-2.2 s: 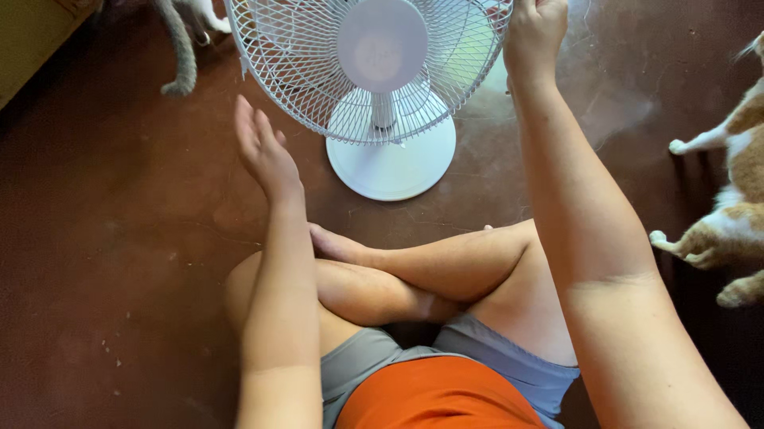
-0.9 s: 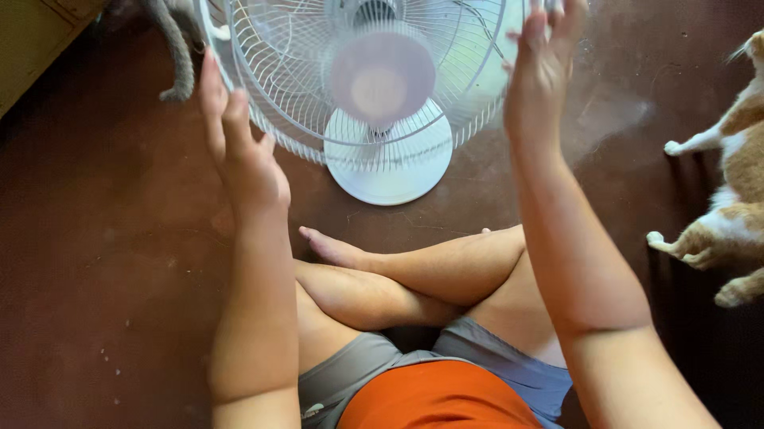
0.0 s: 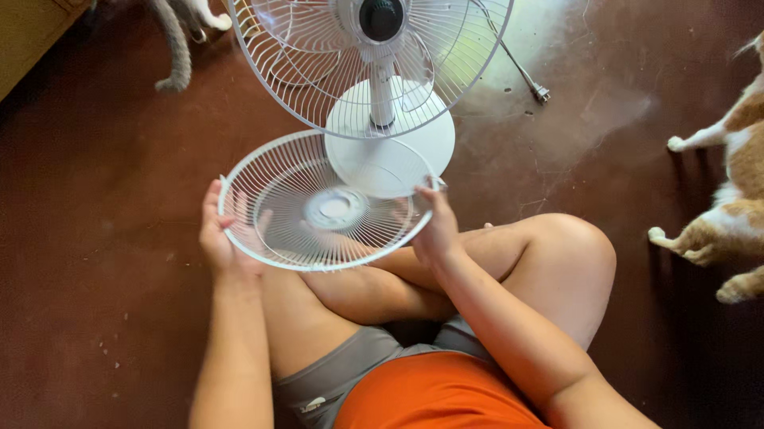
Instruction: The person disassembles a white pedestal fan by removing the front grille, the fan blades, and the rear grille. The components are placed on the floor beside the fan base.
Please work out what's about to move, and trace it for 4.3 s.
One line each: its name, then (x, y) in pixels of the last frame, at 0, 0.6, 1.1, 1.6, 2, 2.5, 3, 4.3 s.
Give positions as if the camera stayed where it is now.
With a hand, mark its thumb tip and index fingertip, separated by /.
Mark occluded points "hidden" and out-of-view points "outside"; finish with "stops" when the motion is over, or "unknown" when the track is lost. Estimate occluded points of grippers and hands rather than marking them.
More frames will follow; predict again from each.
white front fan grille: (331, 204) (302, 162) (301, 159) (305, 162) stops
left hand: (229, 215)/(222, 183) (241, 195)/(235, 179) (250, 200)/(242, 189) (255, 207)/(262, 208) (258, 199)/(257, 204) (227, 144)/(235, 146) (296, 38)/(311, 48) (309, 31)/(324, 41)
right hand: (424, 190)/(422, 174) (366, 163)/(368, 152) (359, 183)/(366, 157) (362, 187)/(369, 158) (361, 187)/(375, 160) (377, 189)/(378, 182) (396, 191)/(394, 186) (386, 34)/(394, 13)

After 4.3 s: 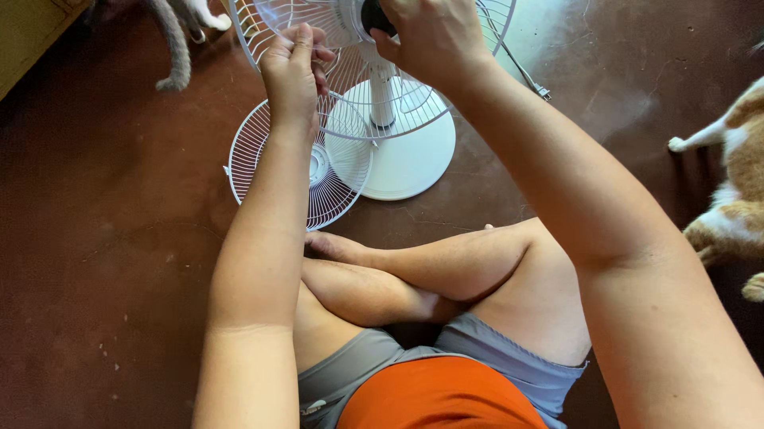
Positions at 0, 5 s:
right hand: (384, 30)/(393, 8) (375, 15)/(393, 1)

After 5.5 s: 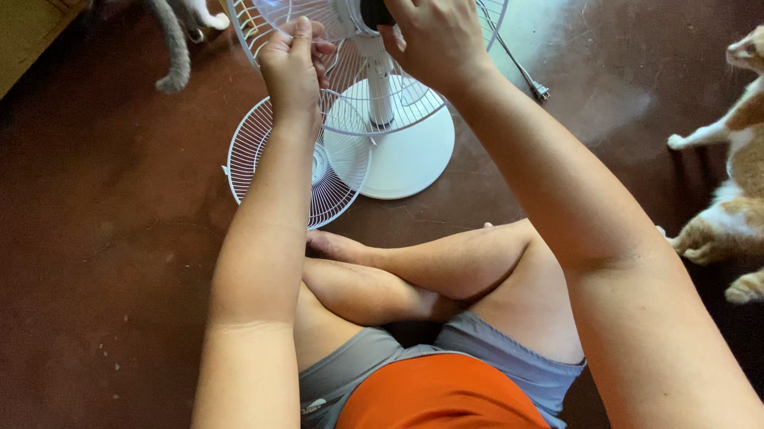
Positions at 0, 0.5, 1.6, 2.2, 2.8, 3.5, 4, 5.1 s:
black blade cap: (378, 10) hidden (419, 171) stops
left hand: (302, 19)/(321, 31) (302, 19)/(320, 29) (302, 19)/(321, 31) (302, 18)/(320, 31) (304, 20)/(323, 33) (297, 57)/(301, 78) (285, 58)/(267, 49) (281, 61)/(289, 56)

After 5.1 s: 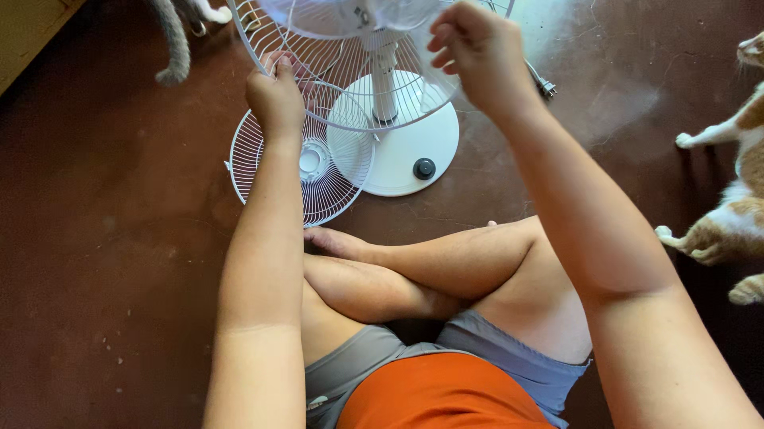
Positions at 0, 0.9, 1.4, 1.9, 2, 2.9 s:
clear plastic fan blades: (388, 7) (560, 48) (506, 118) (498, 138) stops
right hand: (444, 22)/(439, 31) (563, 76)/(556, 80) (510, 146)/(511, 144) (499, 169)/(509, 168) (498, 169)/(509, 168) (512, 38)/(511, 32)

